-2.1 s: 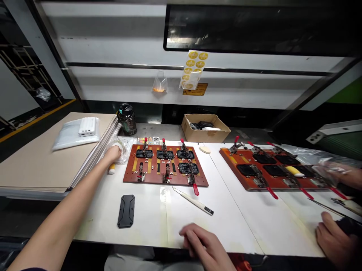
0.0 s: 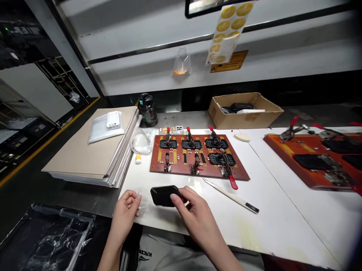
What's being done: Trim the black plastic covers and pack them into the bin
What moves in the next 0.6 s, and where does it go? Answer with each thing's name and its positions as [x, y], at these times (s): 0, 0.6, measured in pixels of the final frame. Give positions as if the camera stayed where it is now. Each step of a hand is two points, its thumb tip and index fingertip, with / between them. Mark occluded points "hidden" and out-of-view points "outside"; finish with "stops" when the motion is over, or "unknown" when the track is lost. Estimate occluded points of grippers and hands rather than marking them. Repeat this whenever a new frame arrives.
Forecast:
clear plastic film piece: [140, 203] [166, 204]
left hand: [142, 195]/[137, 200] [164, 214]/[168, 224]
right hand: [171, 193]/[174, 204] [172, 214]/[174, 203]

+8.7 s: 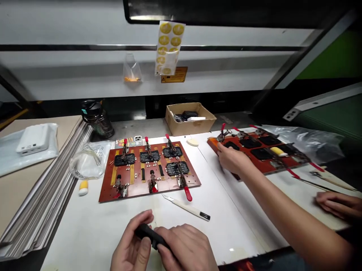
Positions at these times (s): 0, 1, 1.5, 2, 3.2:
black plastic cover: [152, 236] [153, 251] [149, 270] [140, 258] [134, 268]
left hand: [144, 233]/[145, 216] [135, 253]/[134, 224] unknown
right hand: [163, 245]/[156, 235] [158, 232]/[149, 242] [151, 250]/[140, 252] [152, 246]/[144, 252] [163, 256]/[149, 246]

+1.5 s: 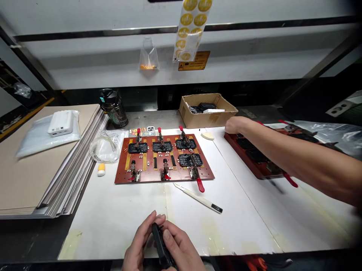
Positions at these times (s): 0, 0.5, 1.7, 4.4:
black plastic cover: [161, 245] [153, 235] [149, 240] [176, 154]
right hand: [164, 229]/[153, 230] [164, 226]/[156, 230] [176, 234]/[163, 225] [190, 153]/[190, 147]

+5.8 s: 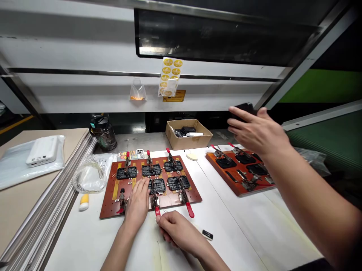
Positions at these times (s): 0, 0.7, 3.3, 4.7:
right hand: [158, 214]/[164, 235] [157, 215]/[162, 234] [181, 227]/[167, 218] [209, 249]/[206, 234]

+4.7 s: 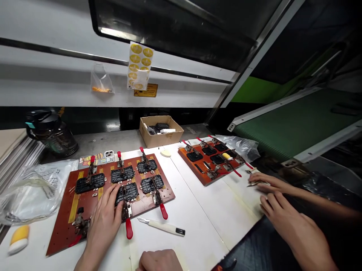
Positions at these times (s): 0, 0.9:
left hand: [120, 199]/[121, 184] [154, 166]/[146, 161]
right hand: [181, 247]/[178, 232] [257, 194]/[234, 194]

